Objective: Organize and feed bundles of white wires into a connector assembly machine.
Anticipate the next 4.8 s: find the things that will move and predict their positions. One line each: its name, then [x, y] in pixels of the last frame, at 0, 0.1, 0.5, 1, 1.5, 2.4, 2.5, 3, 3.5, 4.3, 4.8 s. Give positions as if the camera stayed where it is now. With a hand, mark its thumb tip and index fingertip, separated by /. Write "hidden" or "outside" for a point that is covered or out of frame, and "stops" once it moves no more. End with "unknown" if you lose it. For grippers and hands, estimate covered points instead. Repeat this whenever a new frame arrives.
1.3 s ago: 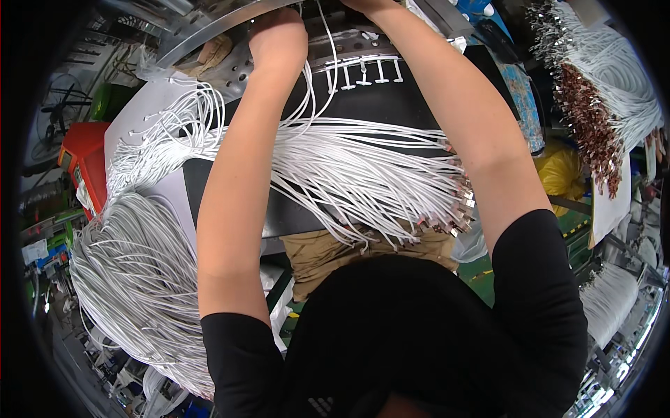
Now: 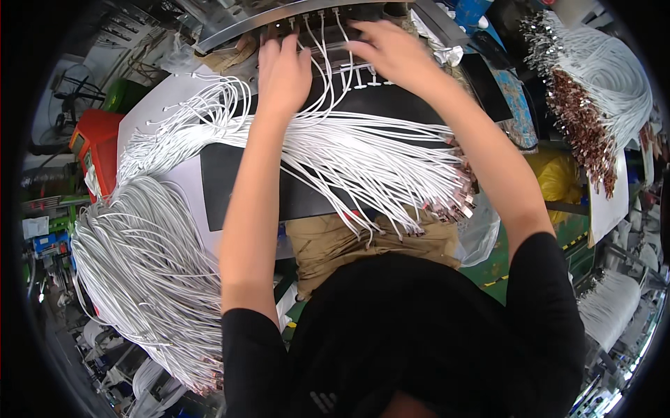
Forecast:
metal connector holder bar: [354, 63] [354, 63] [354, 63] [354, 63] [354, 63] [354, 63] [354, 63] [354, 63] [354, 63] [354, 63] [395, 60]
metal connector holder bar: [316, 14] outside hidden hidden hidden hidden hidden hidden hidden hidden hidden
bunch of four white cables: [326, 68] [361, 55] stops
bunch of four white cables: hidden hidden hidden hidden hidden [391, 125] [386, 108] [401, 88] [393, 92] [373, 194] [375, 108]
left hand: [318, 50]/[316, 36] [334, 113]/[336, 111] [278, 220]/[292, 219] [281, 220]/[287, 220] [286, 221]/[301, 223] [304, 120]/[295, 103] [301, 103]/[292, 98] [361, 97]/[357, 97] [342, 102]/[335, 106] [410, 165]/[414, 179] [390, 68]/[398, 72]
right hand: [376, 41]/[378, 24] [477, 74]/[468, 60] [452, 223]/[453, 211] [455, 230]/[461, 211] [457, 222]/[459, 205] [500, 207]/[497, 211] [487, 221]/[486, 223] [441, 115]/[437, 80] [424, 95]/[426, 80] [414, 125]/[411, 115] [419, 73]/[416, 47]

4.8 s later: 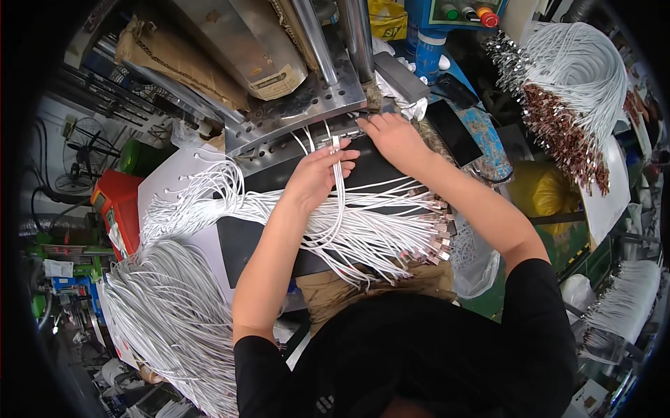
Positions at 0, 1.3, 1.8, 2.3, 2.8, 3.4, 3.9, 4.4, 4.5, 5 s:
white plastic runner: hidden hidden hidden hidden hidden hidden hidden [325, 104] [297, 125] [350, 141]
metal connector holder bar: [349, 131] [347, 135] [352, 137] [353, 143] [359, 147] [358, 152] [365, 157] [365, 157] [365, 157] [354, 161]
metal connector holder bar: hidden hidden hidden hidden hidden hidden hidden [334, 93] [300, 115] [342, 129]
bunch of four white cables: [311, 142] [311, 142] [311, 142] [311, 142] [311, 142] [311, 142] [309, 134] [211, 142] [151, 180] [232, 155]
bunch of four white cables: [339, 180] [350, 184] [353, 185] [350, 187] [349, 191] [351, 196] [367, 199] stops
left hand: [341, 145]/[351, 144] [355, 156]/[360, 163] [360, 158]/[363, 164] [361, 165]/[361, 168] [357, 161]/[358, 170] [348, 170]/[345, 182] [324, 115]/[312, 121] [195, 154]/[192, 152] [133, 170]/[130, 168] [285, 173]/[277, 168]
right hand: [370, 138]/[362, 115] [367, 143]/[360, 137] [367, 147]/[364, 139] [367, 154]/[364, 145] [366, 162]/[367, 150] [370, 166]/[371, 151] [319, 74]/[320, 66] [322, 81]/[321, 72] [310, 100]/[309, 87] [397, 160]/[385, 145]

